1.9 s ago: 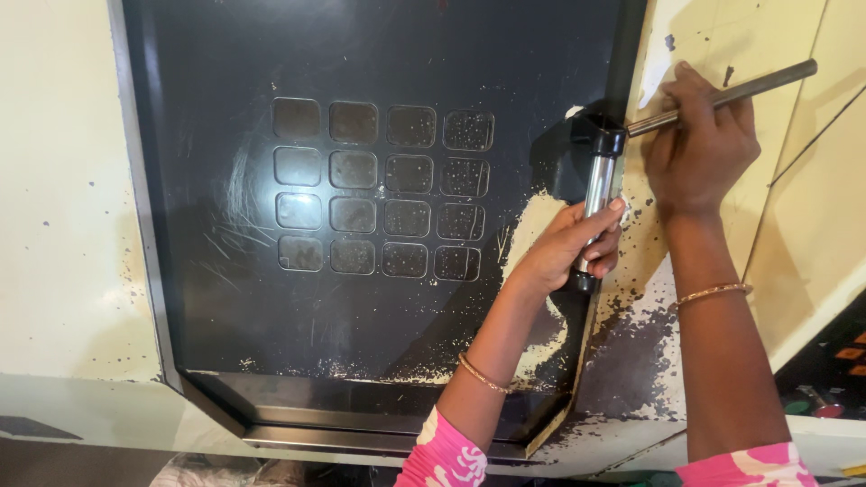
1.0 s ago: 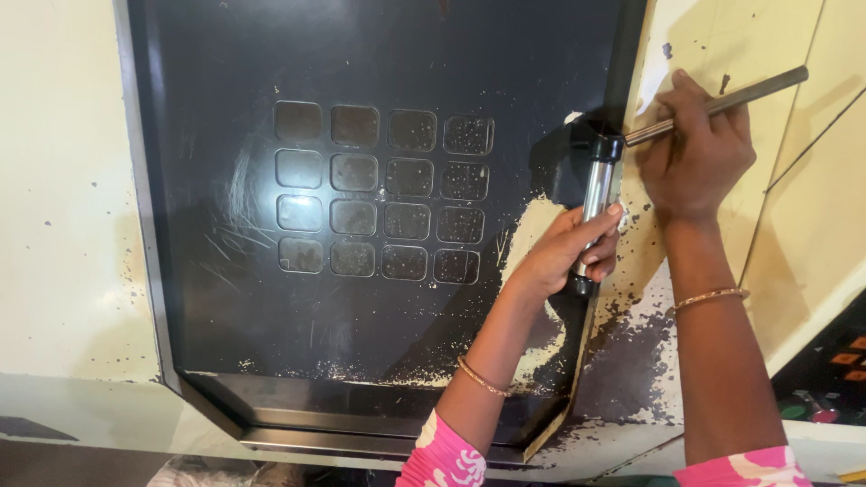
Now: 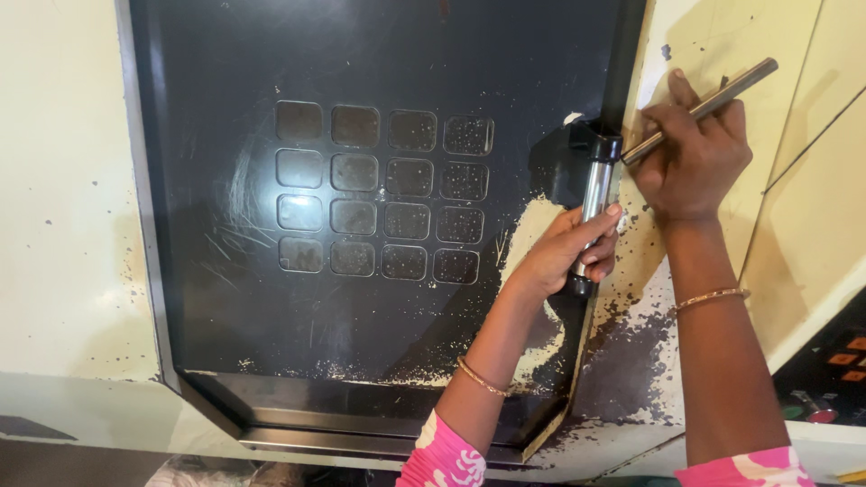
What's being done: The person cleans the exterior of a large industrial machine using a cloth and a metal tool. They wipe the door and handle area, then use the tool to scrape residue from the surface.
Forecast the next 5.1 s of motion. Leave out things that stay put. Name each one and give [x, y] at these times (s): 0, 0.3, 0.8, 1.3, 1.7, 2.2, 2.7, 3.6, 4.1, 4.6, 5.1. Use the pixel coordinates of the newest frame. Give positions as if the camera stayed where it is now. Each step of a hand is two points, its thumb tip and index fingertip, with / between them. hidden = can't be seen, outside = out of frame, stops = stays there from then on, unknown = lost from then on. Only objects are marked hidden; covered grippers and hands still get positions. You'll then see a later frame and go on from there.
right hand: [669, 127]/[652, 119] [666, 130]/[646, 121] [660, 131]/[643, 122] [678, 130]/[654, 106] [680, 132]/[657, 101] [675, 132]/[653, 104] [666, 133]/[641, 114] [668, 136]/[648, 111] stops

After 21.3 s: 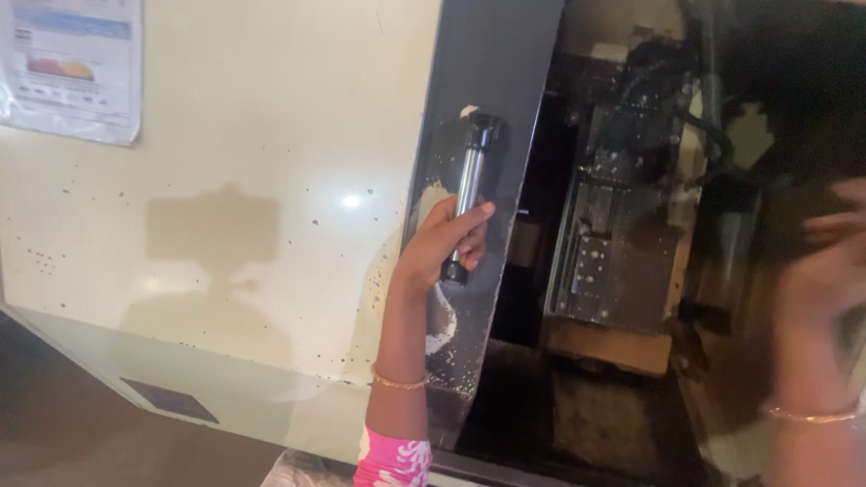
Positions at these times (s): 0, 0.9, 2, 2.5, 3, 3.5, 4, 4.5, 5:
dark sliding machine door with handle: [476, 196] [459, 187] [458, 181] [459, 182] [457, 184] [449, 185] [461, 196] [465, 217] [459, 209]
steel rod: hidden hidden [528, 225] [538, 229] [545, 240] [543, 222] [552, 225] [534, 236] [528, 231]
left hand: [489, 206]/[476, 214] [444, 219]/[436, 228] [437, 214]/[429, 232] [439, 217]/[431, 233] [436, 217]/[427, 235] [437, 219]/[428, 234] [459, 219]/[447, 233] [477, 216]/[468, 227] [470, 215]/[462, 224]

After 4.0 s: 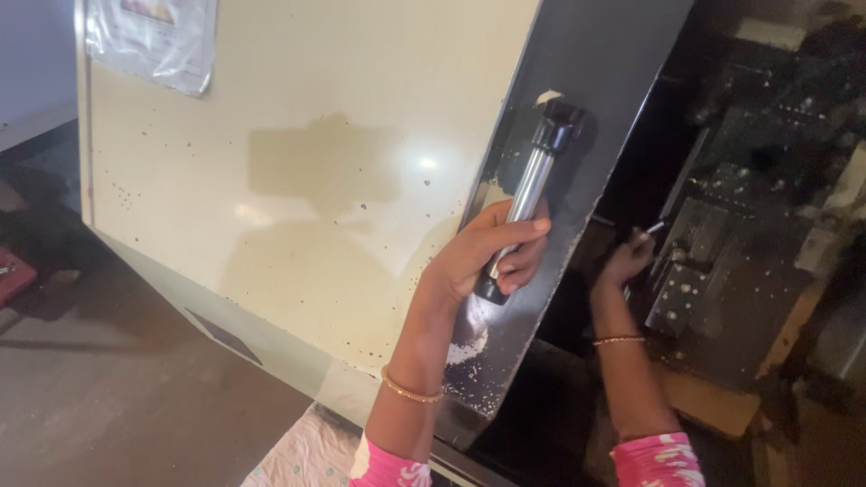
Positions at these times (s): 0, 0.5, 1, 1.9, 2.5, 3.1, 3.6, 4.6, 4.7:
dark sliding machine door with handle: [552, 196] [553, 221] [547, 211] [569, 189] [528, 218] [513, 215] [619, 263] [695, 335] [697, 328]
steel rod: [648, 233] [623, 241] [617, 234] [643, 232] [582, 455] outside outside outside outside
left hand: [544, 222]/[527, 235] [568, 223]/[553, 233] [559, 220]/[547, 228] [567, 224]/[552, 232] [537, 190]/[512, 210] [599, 204]/[582, 218] [855, 300]/[813, 305] outside/[853, 363] [863, 428]/[836, 365]
right hand: [649, 215]/[640, 214] [619, 228]/[621, 215] [612, 232]/[615, 217] [635, 208]/[634, 203] [604, 479]/[581, 447] outside outside outside outside

